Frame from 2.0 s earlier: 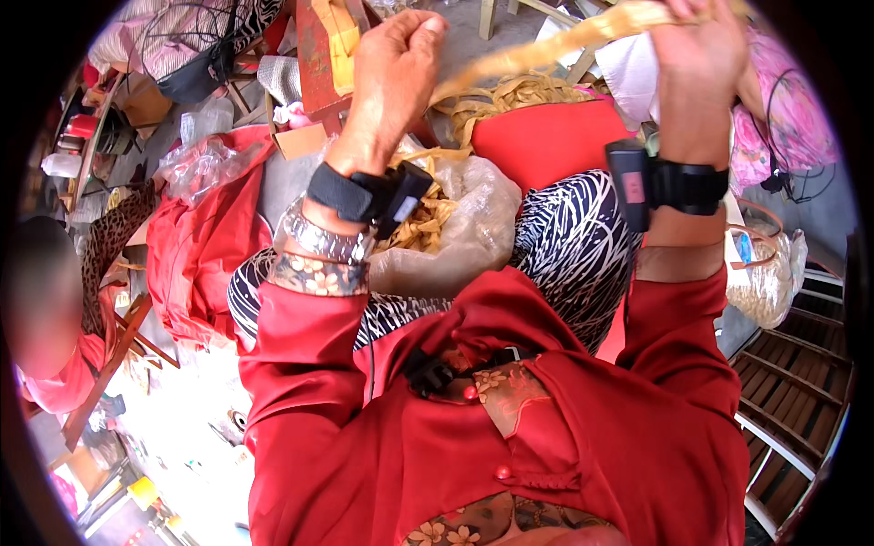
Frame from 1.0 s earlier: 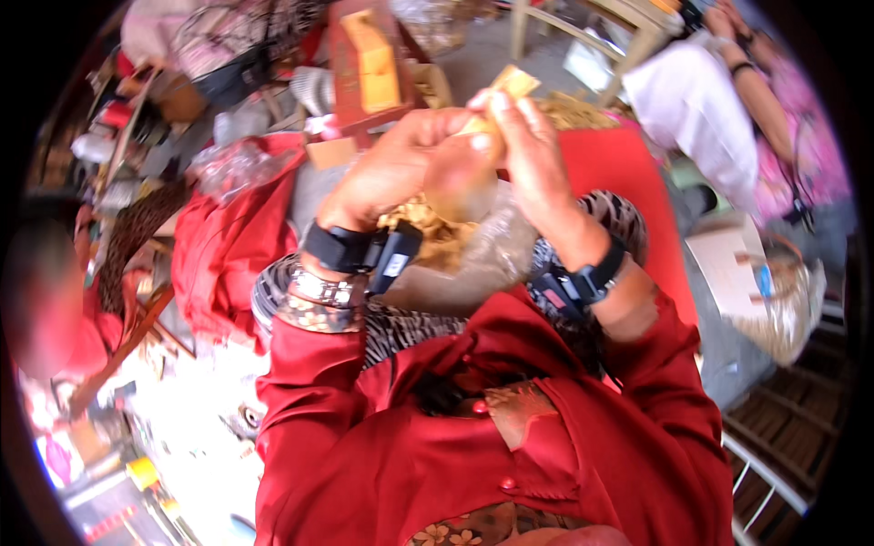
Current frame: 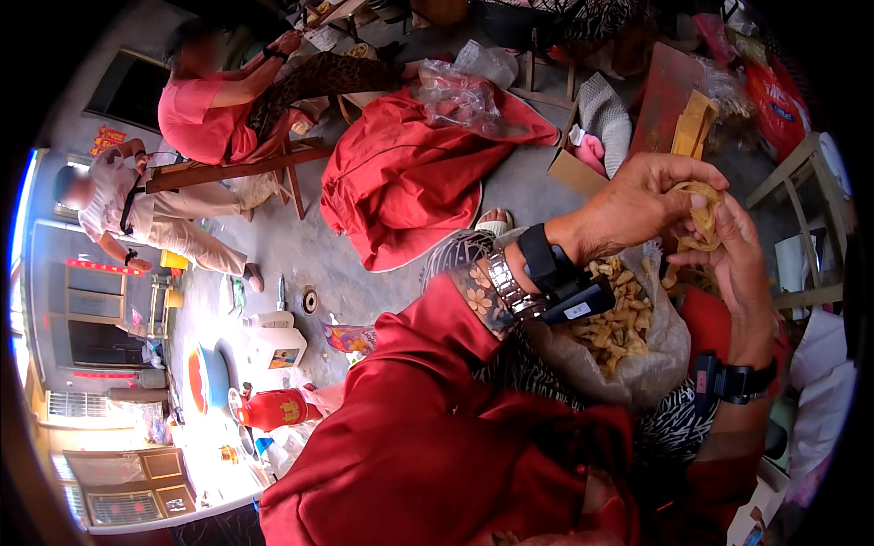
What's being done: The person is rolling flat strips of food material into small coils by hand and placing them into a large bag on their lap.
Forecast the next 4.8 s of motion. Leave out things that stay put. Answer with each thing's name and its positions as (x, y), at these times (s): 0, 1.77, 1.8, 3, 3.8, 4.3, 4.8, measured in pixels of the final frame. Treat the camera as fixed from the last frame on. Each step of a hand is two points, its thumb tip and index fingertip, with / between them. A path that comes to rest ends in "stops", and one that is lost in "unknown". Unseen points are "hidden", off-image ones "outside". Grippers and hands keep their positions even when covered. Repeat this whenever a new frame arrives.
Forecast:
long yellow tofu skin strip: (698, 216) (636, 249) (635, 246) (655, 267) (657, 265) (659, 270) (652, 261)
red mat: (713, 325) (713, 325) (713, 325) (717, 403) (727, 364) (736, 398) (713, 494)
left hand: (706, 200)/(723, 189) (649, 193)/(679, 250) (648, 192)/(678, 249) (661, 215)/(670, 265) (661, 215)/(670, 266) (664, 220)/(671, 271) (663, 215)/(668, 258)
right hand: (722, 199)/(686, 186) (697, 250)/(699, 272) (695, 250)/(698, 273) (679, 419)/(673, 428) (730, 302)/(735, 299) (770, 391)/(765, 390) (751, 528)/(752, 519)

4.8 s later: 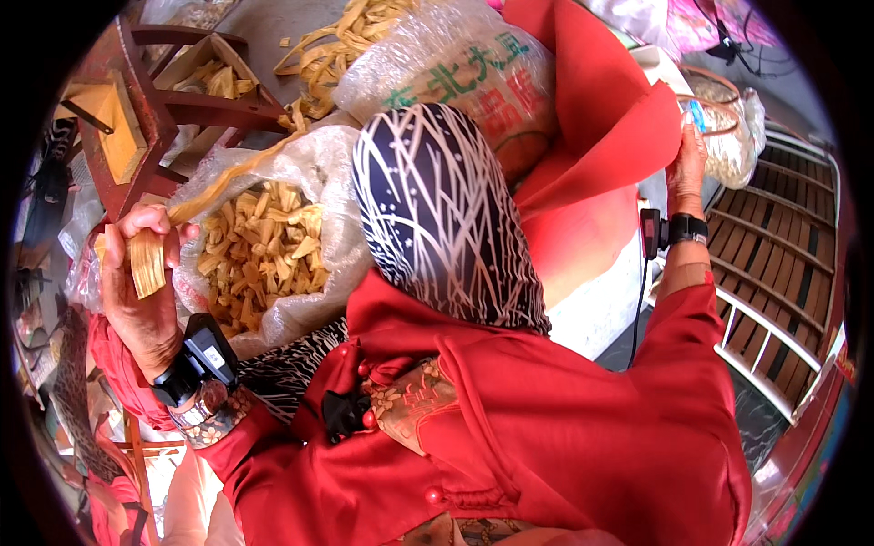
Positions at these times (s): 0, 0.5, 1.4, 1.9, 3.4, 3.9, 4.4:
long yellow tofu skin strip: (153, 248) (153, 246) (167, 253) (165, 263) (156, 241) (148, 253) (80, 190)
red mat: (601, 150) (624, 155) (486, 83) stops
left hand: (102, 239)/(156, 217) (107, 230)/(155, 209) (119, 231)/(171, 220) (117, 237)/(170, 231) (104, 276)/(145, 248) (123, 277)/(134, 261) (55, 228)/(64, 215)
right hand: (688, 120)/(675, 113) (710, 142)/(701, 134) (492, 80)/(484, 81) (487, 22)/(470, 32) (213, 205)/(236, 200) (176, 234)/(205, 240) (91, 161)/(124, 138)

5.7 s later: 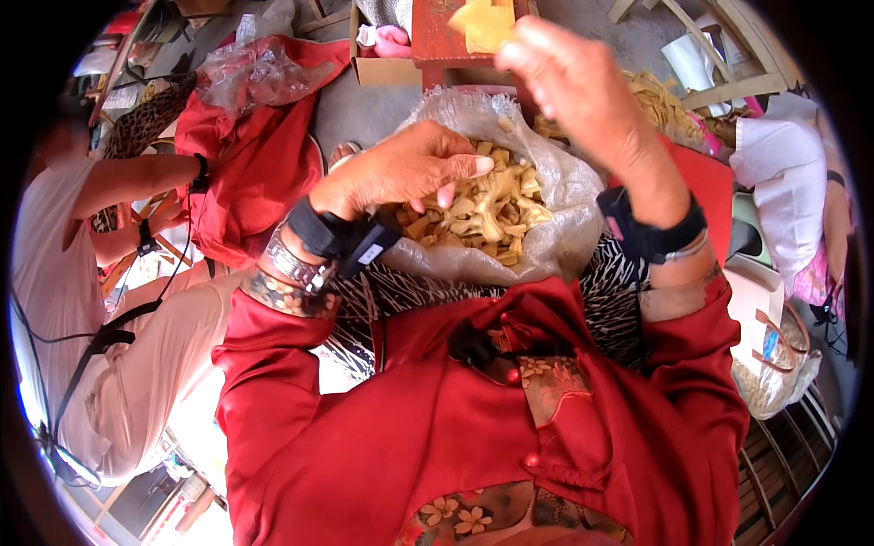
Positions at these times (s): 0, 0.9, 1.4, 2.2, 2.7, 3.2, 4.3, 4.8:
long yellow tofu skin strip: (489, 27) (492, 99) (469, 127) (504, 112) (494, 135) (469, 103) (475, 66) outside
left hand: (495, 162)/(484, 186) (465, 114)/(474, 94) (486, 109)/(486, 94) (514, 118)/(505, 57) (465, 71)/(528, 104) (403, 47)/(466, 72) (432, 38)/(427, 48) outside
right hand: (503, 55)/(509, 65) (504, 77)/(482, 89) (488, 104)/(481, 98) (518, 94)/(500, 94) (557, 88)/(531, 104) (523, 112)/(536, 115) (531, 83)/(548, 102) outside/(568, 2)

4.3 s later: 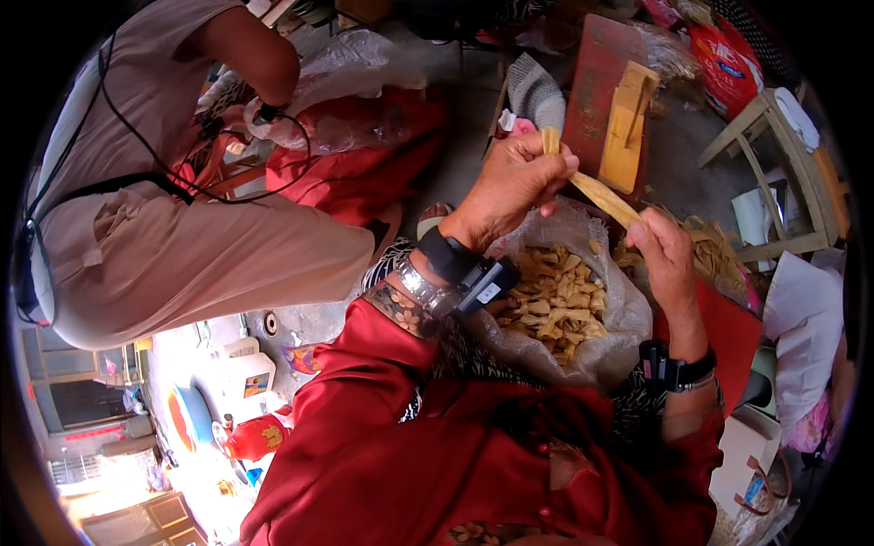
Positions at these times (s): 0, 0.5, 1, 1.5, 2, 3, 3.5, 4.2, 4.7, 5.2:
long yellow tofu skin strip: (598, 194) (644, 121) (644, 156) (535, 303) (607, 224) (603, 248) (583, 246) (577, 229) (580, 224) (646, 124)
left hand: (577, 159)/(570, 165) (620, 96)/(621, 100) (593, 224)/(572, 238) (604, 231)/(607, 254) (599, 240)/(601, 220) (624, 249)/(627, 208) (581, 192)/(616, 241) (578, 211)/(573, 218) (555, 190)/(554, 190) (624, 99)/(622, 104)
right hand: (632, 221)/(638, 238) (676, 138)/(675, 154) (656, 175)/(652, 194) (531, 322)/(541, 326) (619, 216)/(597, 224) (627, 231)/(608, 227) (678, 230)/(635, 233) (594, 238)/(588, 240) (613, 243)/(615, 258) (675, 139)/(677, 158)

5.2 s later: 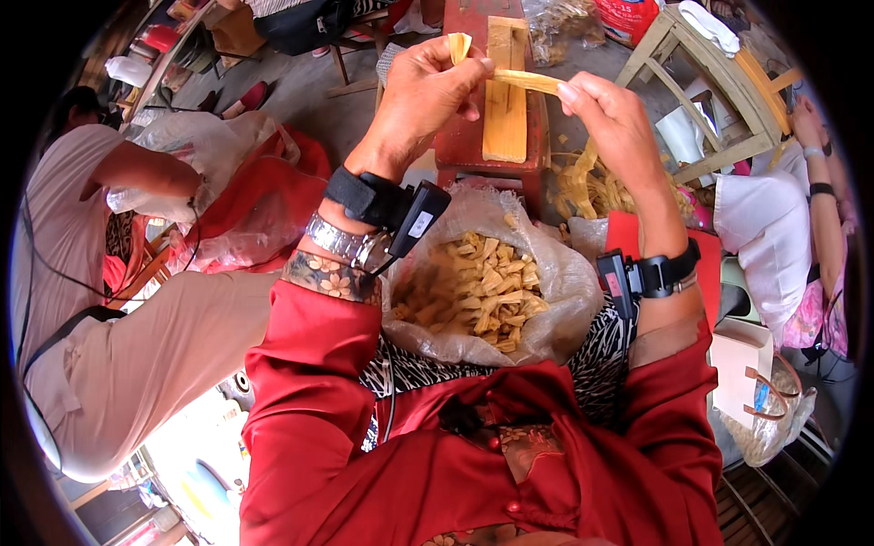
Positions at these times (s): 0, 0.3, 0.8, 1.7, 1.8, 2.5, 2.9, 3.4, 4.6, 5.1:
long yellow tofu skin strip: (527, 81) (547, 104) (535, 260) (506, 233) (503, 238) (513, 226) (511, 216) (500, 206) (526, 100) (415, 277)
left hand: (493, 61)/(493, 68) (477, 118)/(469, 132) (508, 231)/(522, 262) (496, 218)/(496, 211) (492, 218)/(493, 213) (537, 203)/(539, 175) (484, 170)/(533, 195) (501, 191)/(506, 206) (477, 74)/(479, 88) (502, 260)/(501, 294)
right hand: (565, 88)/(574, 106) (561, 115)/(564, 135) (413, 373)/(428, 350) (509, 206)/(502, 222) (508, 205)/(501, 223) (533, 205)/(520, 203) (559, 203)/(533, 209) (524, 218)/(524, 219) (547, 103)/(556, 118) (446, 287)/(460, 280)

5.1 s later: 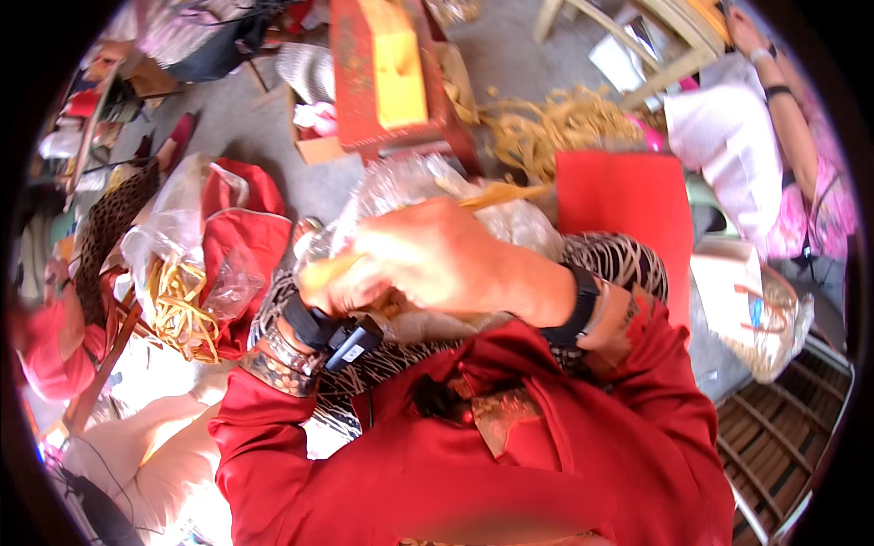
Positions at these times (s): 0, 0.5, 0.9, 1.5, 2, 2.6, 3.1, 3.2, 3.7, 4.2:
long yellow tofu skin strip: (341, 270) (379, 245) (390, 163) (421, 186) (424, 175) (398, 150) (383, 180) (378, 176) (379, 45) (434, 63)
left hand: (432, 229)/(442, 264) (407, 172)/(417, 179) (375, 166)/(380, 155) (404, 187)/(417, 138) (399, 151)/(432, 145) (315, 124)/(392, 131) (353, 158)/(360, 166) (336, 156)/(343, 169) (333, 38)/(343, 48) (374, 92)/(376, 109)
right hand: (367, 273)/(381, 263) (345, 335)/(363, 322) (409, 120)/(408, 155) (426, 154)/(414, 143) (450, 134)/(432, 131) (485, 123)/(473, 134) (408, 182)/(421, 189) (419, 178)/(442, 192) (414, 37)/(431, 45) (454, 59)/(461, 69)

